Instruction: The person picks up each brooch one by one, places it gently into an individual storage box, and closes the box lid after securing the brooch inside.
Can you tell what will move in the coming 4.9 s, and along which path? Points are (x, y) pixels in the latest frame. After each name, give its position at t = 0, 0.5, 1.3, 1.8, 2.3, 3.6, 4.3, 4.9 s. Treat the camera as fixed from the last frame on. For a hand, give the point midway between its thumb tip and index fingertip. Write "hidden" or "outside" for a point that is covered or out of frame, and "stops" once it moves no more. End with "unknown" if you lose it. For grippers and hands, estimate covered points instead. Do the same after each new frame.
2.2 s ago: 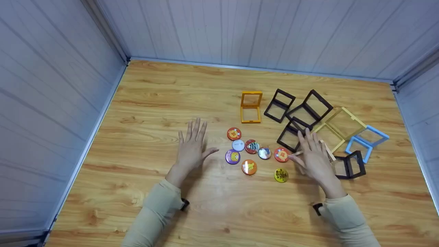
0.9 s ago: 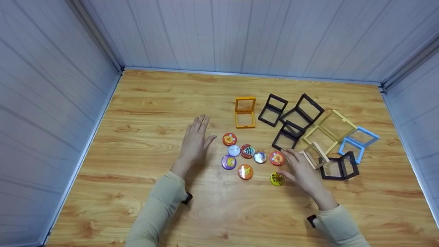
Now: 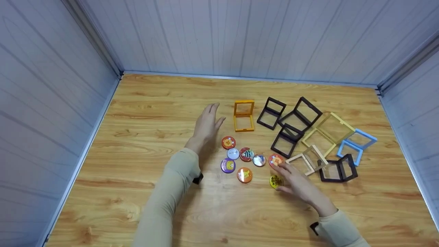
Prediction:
orange display box: (244, 116) (244, 116) (244, 116) (244, 116) (245, 116) (245, 122) (244, 126) (244, 128)
yellow patterned round brooch: (276, 182) (276, 182) (276, 182) (277, 184) (275, 184) (266, 163) (261, 152) (255, 141)
left hand: (219, 108) (228, 104) (236, 102) (238, 102) (237, 102) (234, 110) (234, 115) (234, 117)
right hand: (272, 176) (272, 181) (272, 183) (272, 184) (271, 184) (262, 162) (257, 150) (250, 139)

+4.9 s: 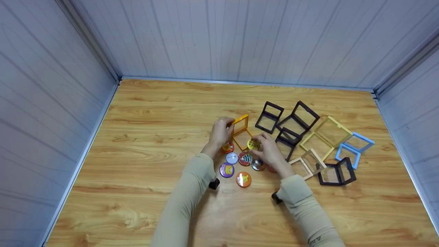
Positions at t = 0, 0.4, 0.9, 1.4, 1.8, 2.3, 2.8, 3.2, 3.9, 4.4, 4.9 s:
yellow patterned round brooch: (254, 145) (250, 140) (248, 139) stops
left hand: (233, 121) (233, 123) (234, 123) (234, 123) (234, 123) (233, 123) (234, 123) (234, 123) (234, 123) (236, 126) (239, 131)
right hand: (249, 143) (246, 138) (243, 136) (241, 137) (241, 137) (242, 136) (249, 137) (253, 140) stops

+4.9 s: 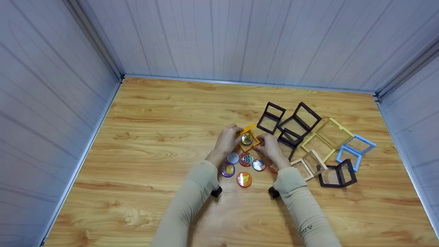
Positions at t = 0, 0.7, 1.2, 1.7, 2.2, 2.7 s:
left hand: (241, 131) (244, 142) (244, 145) (244, 145) (246, 145) (240, 142)

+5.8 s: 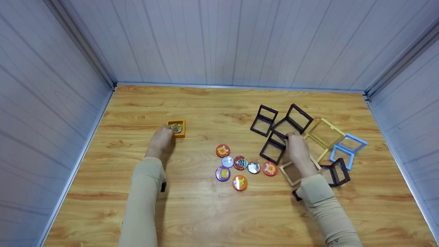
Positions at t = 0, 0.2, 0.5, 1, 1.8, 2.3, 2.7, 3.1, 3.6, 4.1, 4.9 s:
orange display box: (176, 129) (172, 129) (167, 131) (161, 132) (156, 134) stops
yellow patterned round brooch: (176, 128) (173, 129) (167, 130) (161, 132) (157, 133) stops
black display box: (275, 147) (273, 147) (267, 146) (261, 147) stops
left hand: (171, 133) (166, 133) (158, 134) (151, 136) (151, 137) (172, 133) (194, 140) (210, 146) (217, 148) (222, 148) (222, 147)
right hand: (284, 137) (281, 137) (276, 138) (270, 139) stops

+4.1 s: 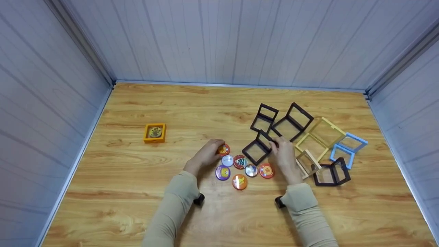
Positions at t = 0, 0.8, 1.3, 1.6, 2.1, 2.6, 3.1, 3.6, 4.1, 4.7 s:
red round cartoon brooch: (223, 150) (223, 148) (228, 146) (235, 147) (247, 150) (254, 151) stops
left hand: (222, 147) (222, 146) (227, 145) (234, 147) (246, 149) (253, 149) (256, 151) (256, 150) (247, 153) (246, 154)

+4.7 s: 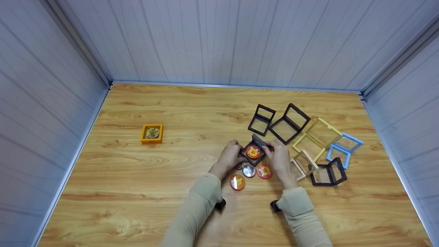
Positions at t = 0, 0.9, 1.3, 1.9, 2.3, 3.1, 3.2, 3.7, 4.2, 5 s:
black display box: (254, 150) (252, 151) (252, 151) (253, 151) (253, 152) (254, 152) (255, 152) (254, 152) (250, 149) (233, 142)
red round cartoon brooch: (253, 152) (253, 152) (253, 152) (253, 151) (253, 152) (254, 152) (254, 152) (253, 152) (249, 149) (233, 141)
left hand: (243, 155) (243, 155) (243, 155) (244, 150) (245, 153) (246, 154) (246, 154) (246, 154) (243, 151) (227, 143)
right hand: (261, 144) (252, 158) (250, 160) (251, 160) (255, 152) (270, 114) (272, 112) (267, 109) (268, 111) (263, 114)

